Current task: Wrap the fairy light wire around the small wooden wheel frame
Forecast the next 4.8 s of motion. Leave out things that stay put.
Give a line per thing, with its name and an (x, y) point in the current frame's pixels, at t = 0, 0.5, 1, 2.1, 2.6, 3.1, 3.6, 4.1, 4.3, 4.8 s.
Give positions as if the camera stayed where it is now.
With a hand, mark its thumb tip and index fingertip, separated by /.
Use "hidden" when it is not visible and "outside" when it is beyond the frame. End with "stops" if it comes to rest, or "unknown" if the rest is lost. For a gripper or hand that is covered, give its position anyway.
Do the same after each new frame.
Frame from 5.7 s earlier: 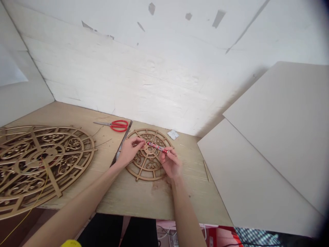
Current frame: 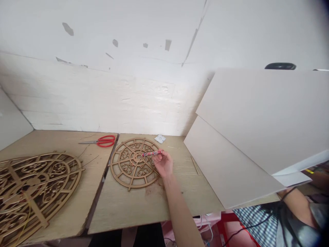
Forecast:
small red and white printed tube: (152, 154) (150, 155) (144, 162) (146, 157) (148, 155) (146, 155) (146, 155) (144, 155) (141, 156) (144, 154)
right hand: (161, 151)/(162, 152) (157, 153)/(156, 152) (150, 158)/(148, 158) (155, 156)/(153, 157) (159, 154)/(158, 155) (157, 155)/(157, 157) (157, 155)/(156, 157) (153, 156)/(152, 157) (149, 159)/(148, 157) (154, 156)/(152, 155)

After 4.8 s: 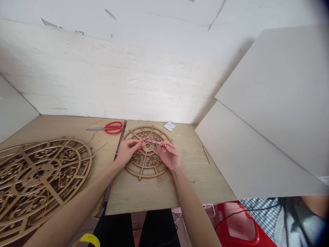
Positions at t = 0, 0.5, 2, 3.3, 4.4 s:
right hand: (165, 146)/(163, 145) (163, 147)/(160, 145) (158, 149)/(156, 146) (162, 147)/(161, 146) (159, 147)/(157, 146)

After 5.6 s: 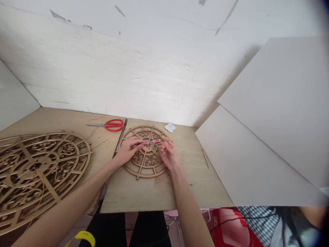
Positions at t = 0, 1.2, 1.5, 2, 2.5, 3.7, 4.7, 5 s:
small red and white printed tube: (152, 142) (126, 120) (125, 120) (146, 142) (148, 145) (147, 152) stops
left hand: (145, 145)/(146, 143) (122, 127)/(124, 128) (116, 123)/(118, 126) (137, 140)/(140, 139) (140, 143)/(142, 142) (144, 148)/(144, 148) (145, 150)/(146, 145) (146, 154)/(149, 150)
right hand: (163, 142)/(164, 139) (164, 141)/(164, 141) (167, 141)/(167, 140) (159, 146)/(159, 141) (156, 149)/(155, 144) (155, 160)/(155, 154) (153, 156)/(151, 151) (152, 156)/(150, 151)

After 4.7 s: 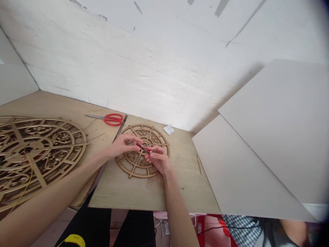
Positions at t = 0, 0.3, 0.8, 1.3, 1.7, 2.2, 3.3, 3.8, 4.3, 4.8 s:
small red and white printed tube: (144, 149) (146, 149) (148, 148) (148, 148) (150, 147) (150, 146) (152, 146) (146, 146) stops
left hand: (142, 148)/(144, 143) (143, 152)/(146, 148) (138, 138)/(137, 135) (135, 133)/(130, 133) (136, 137)/(134, 135) (138, 143)/(139, 143) (138, 136)/(136, 137) (140, 140)/(137, 139) (139, 138)/(138, 137) (139, 138)/(137, 138)
right hand: (149, 155)/(148, 149) (149, 155)/(147, 149) (155, 155)/(154, 150) (157, 155)/(156, 150) (159, 154)/(159, 150) (160, 153)/(159, 149) (163, 153)/(162, 150) (155, 153)/(154, 149) stops

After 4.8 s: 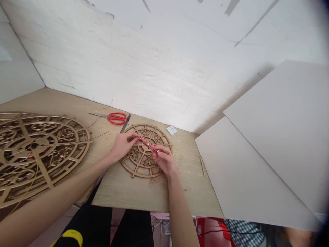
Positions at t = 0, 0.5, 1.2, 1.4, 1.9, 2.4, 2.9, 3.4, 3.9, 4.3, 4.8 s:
small red and white printed tube: (149, 145) (148, 144) (145, 144) (146, 145) (144, 145) (144, 142) (147, 142) (147, 143) (138, 136) (132, 134) (134, 136)
left hand: (142, 138)/(140, 137) (141, 138)/(141, 137) (141, 137)/(139, 136) (141, 138)/(140, 137) (141, 136)/(141, 134) (139, 134)/(138, 132) (139, 136)/(138, 133) (140, 135)/(140, 134) (133, 130)/(133, 128) (129, 126)/(128, 123) (131, 128)/(131, 124)
right hand: (157, 153)/(155, 148) (156, 152)/(154, 147) (152, 153)/(150, 148) (152, 153)/(150, 148) (148, 156)/(148, 150) (151, 153)/(149, 147) (155, 152)/(153, 146) (153, 153)/(151, 146) (178, 145)/(176, 139) (163, 147)/(159, 143) (147, 153)/(149, 142)

